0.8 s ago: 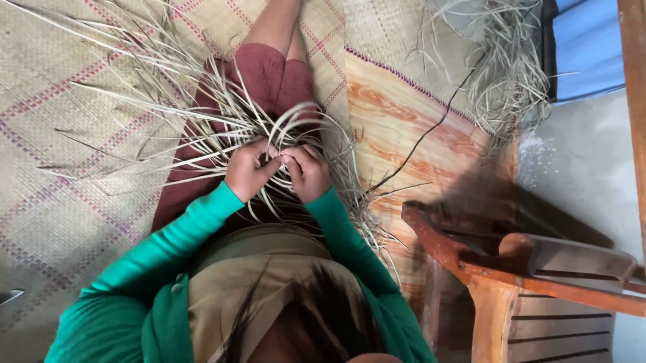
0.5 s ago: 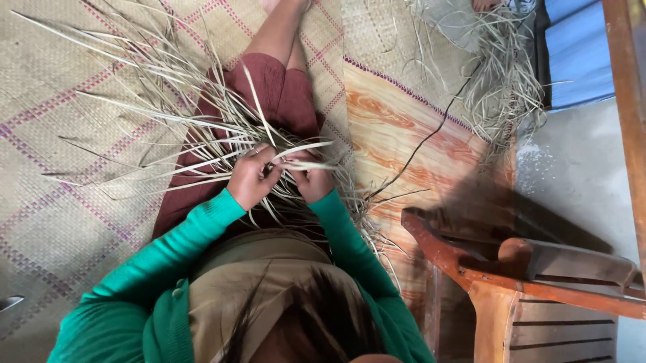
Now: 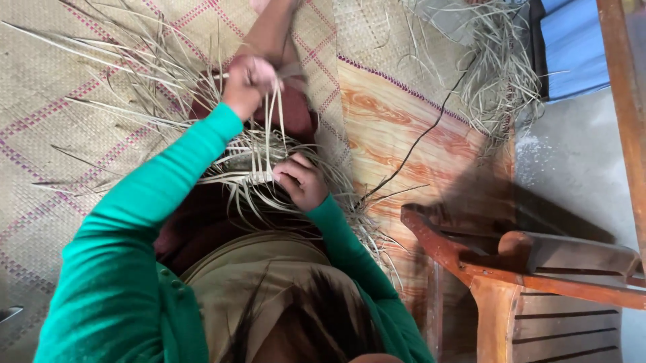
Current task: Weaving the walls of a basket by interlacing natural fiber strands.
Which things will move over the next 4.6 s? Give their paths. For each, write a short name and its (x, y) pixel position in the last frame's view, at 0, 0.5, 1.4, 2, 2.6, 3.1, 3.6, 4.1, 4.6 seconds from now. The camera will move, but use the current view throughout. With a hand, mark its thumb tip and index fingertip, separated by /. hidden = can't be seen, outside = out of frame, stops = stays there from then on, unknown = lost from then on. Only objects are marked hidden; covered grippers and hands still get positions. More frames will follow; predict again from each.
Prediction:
partly woven fiber basket with loose strands: (260, 168) (256, 167) (253, 168) (253, 168) (251, 169) (250, 170) (255, 169) (257, 163) (256, 153)
left hand: (273, 85)/(270, 75) (156, 74)/(143, 82) (193, 137)/(202, 128) (248, 171)/(239, 160) (242, 179)/(230, 178) (248, 179)/(246, 181) (255, 177)/(248, 183) (253, 172)/(252, 173) (244, 151)/(245, 147)
right hand: (280, 177)/(275, 173) (277, 170)/(275, 167) (272, 170)/(271, 169) (260, 170)/(257, 168) (257, 175)/(255, 168) (254, 172)/(251, 168) (253, 170)/(256, 166) (261, 161)/(258, 156) (233, 224)/(235, 210)

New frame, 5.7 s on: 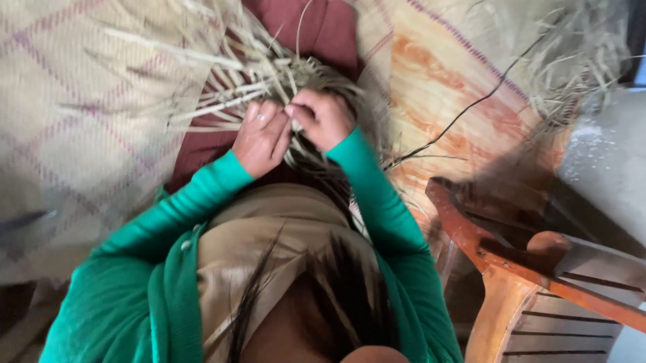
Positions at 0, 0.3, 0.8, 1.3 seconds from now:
partly woven fiber basket with loose strands: (290, 99) (294, 108) (302, 116) (303, 116)
right hand: (291, 114)/(295, 110) (303, 122)/(306, 122) (296, 160)/(296, 154) (303, 143)/(303, 134)

